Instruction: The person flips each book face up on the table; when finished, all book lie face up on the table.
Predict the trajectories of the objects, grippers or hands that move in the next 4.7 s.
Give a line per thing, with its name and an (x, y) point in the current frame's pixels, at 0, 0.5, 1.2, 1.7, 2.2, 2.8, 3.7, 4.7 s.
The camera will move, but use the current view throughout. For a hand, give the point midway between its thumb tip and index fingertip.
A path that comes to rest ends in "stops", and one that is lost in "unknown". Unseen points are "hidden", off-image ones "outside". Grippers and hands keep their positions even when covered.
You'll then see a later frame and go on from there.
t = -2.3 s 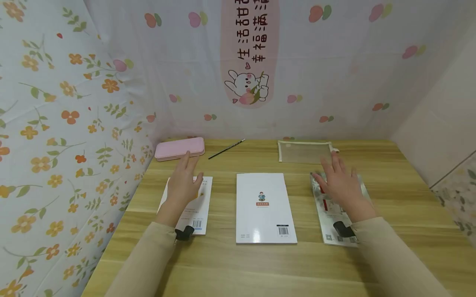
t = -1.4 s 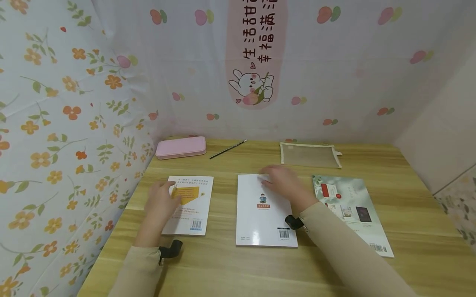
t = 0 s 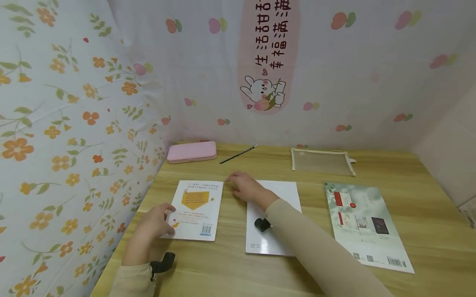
small book with orange cartoon bear cover: (194, 210) (194, 210) (195, 212) (194, 209) (195, 196) (192, 181) (196, 179) (201, 196)
left hand: (175, 223) (173, 226) (172, 226) (172, 227) (167, 217) (155, 192) (157, 185) (166, 204)
right hand: (230, 188) (225, 192) (224, 193) (225, 190) (228, 184) (230, 176) (234, 171) (232, 186)

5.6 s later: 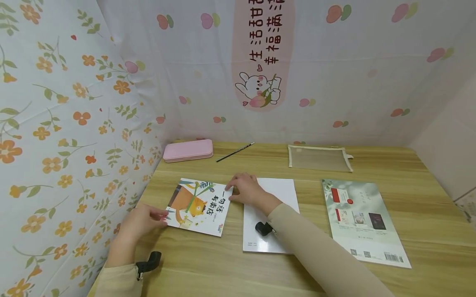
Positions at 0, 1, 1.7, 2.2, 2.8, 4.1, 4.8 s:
left hand: (169, 220) (180, 186) (181, 190) (175, 197) (170, 204) (163, 218) (164, 232)
right hand: (229, 196) (224, 223) (224, 225) (227, 218) (231, 207) (227, 192) (222, 190)

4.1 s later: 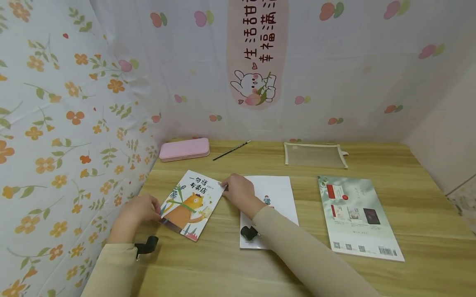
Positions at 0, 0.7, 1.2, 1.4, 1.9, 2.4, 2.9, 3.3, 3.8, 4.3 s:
left hand: (159, 218) (160, 231) (182, 206) (201, 203) (231, 210) (243, 221) (246, 229) (247, 231) stops
right hand: (224, 190) (218, 189) (231, 191) (243, 190) (271, 187) (291, 186) stops

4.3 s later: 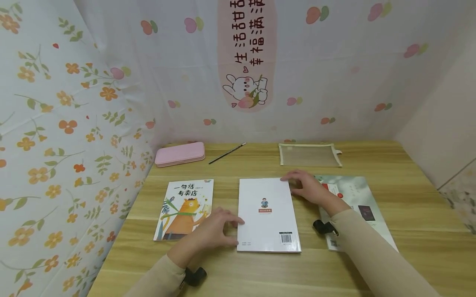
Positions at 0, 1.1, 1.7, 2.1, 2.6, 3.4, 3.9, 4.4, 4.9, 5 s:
book with red floral cover and white back: (266, 213) (266, 210) (266, 198) (266, 194) (263, 187) (261, 184) (262, 193) (264, 206) (268, 210) (269, 210)
left hand: (243, 235) (242, 237) (231, 220) (228, 211) (222, 202) (220, 204) (224, 209) (229, 222) (238, 234) (238, 235)
right hand: (289, 186) (295, 189) (301, 186) (304, 182) (306, 175) (306, 173) (302, 178) (296, 181) (291, 189) (291, 189)

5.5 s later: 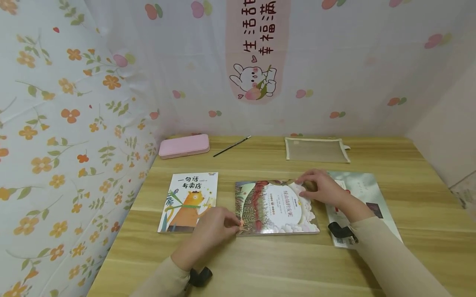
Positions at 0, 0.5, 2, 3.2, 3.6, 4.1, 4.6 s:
left hand: (243, 227) (239, 195) (237, 191) (229, 213) (234, 220) (241, 224) (246, 227)
right hand: (301, 190) (307, 198) (309, 218) (306, 195) (302, 188) (298, 181) (296, 177)

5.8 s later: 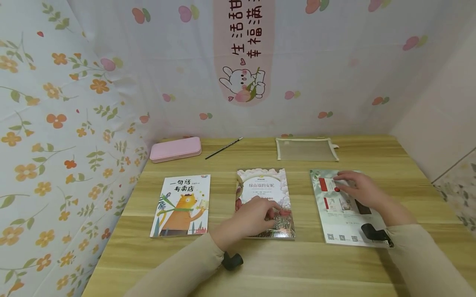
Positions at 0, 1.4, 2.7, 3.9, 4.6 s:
magazine with green back and white front: (348, 206) (349, 206) (348, 202) (340, 180) (340, 181)
left hand: (282, 218) (328, 232) (321, 231) (311, 211) (304, 199)
right hand: (339, 184) (365, 183) (373, 181) (375, 157) (372, 161)

